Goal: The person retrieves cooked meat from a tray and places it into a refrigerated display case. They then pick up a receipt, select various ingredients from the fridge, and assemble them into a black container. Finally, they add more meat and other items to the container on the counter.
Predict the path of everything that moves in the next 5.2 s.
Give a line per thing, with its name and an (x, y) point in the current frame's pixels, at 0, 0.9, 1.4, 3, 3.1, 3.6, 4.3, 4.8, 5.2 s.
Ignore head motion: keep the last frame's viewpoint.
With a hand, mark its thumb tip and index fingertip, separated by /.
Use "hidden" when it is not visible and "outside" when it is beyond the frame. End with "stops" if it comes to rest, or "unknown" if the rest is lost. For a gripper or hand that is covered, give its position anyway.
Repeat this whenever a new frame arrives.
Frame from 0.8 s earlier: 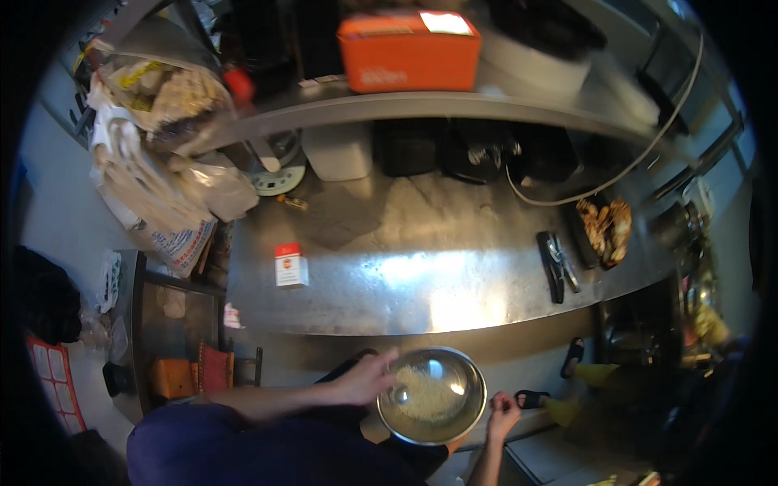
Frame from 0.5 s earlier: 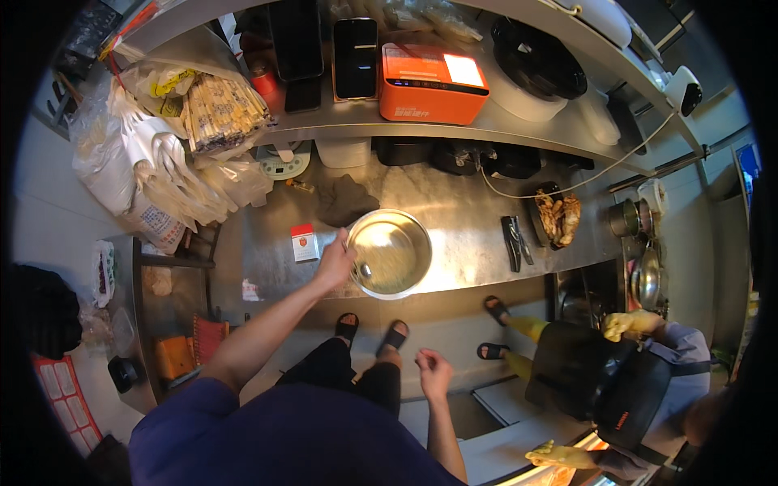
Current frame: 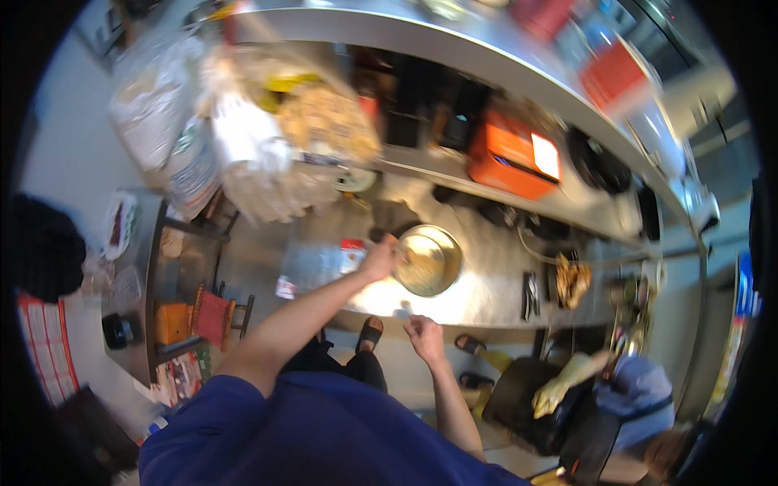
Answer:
clear plastic bag of pale food: hidden (149, 60) (154, 65) (79, 332) (82, 322) stops
white plastic bag with red and green print: hidden hidden hidden (103, 116) (103, 116) (150, 91) (134, 65) (151, 67) (159, 71)
left hand: (408, 256)/(397, 248) (149, 166)/(149, 165) (141, 241)/(145, 248) (121, 341)/(120, 342) (122, 347)/(121, 349) (106, 166)/(103, 163) (121, 53)/(124, 47) (173, 62)/(153, 68) (253, 57)/(241, 66)
right hand: (407, 327)/(412, 323) (166, 90)/(192, 70) (172, 33)/(172, 36) (89, 309)/(86, 311) (92, 305)/(90, 308) (189, 57)/(200, 46) (153, 47)/(151, 40) (166, 53)/(160, 46) (219, 46)/(205, 39)

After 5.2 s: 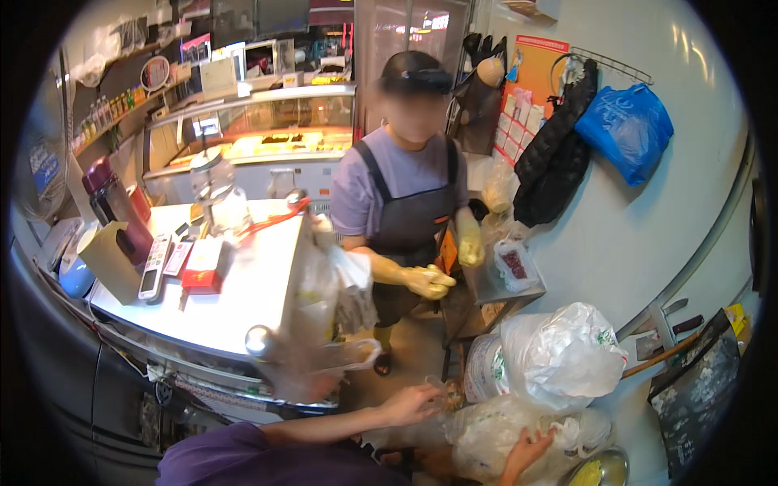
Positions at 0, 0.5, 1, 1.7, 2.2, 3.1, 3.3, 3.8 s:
white plastic bag with red and green print: (564, 354) (564, 354) (564, 354) (564, 354) (564, 354) (631, 299) (640, 289) (581, 344)
left hand: (438, 411)/(444, 395) (329, 472)/(339, 462) (282, 476)/(292, 467) (309, 455)/(316, 452) (487, 429)/(486, 394) (626, 233)/(651, 226) (659, 257)/(675, 250) (596, 271)/(611, 279)
right hand: (522, 428)/(551, 423) outside outside outside outside (652, 369)/(654, 353) (645, 311)/(654, 319) (571, 363)/(578, 354)

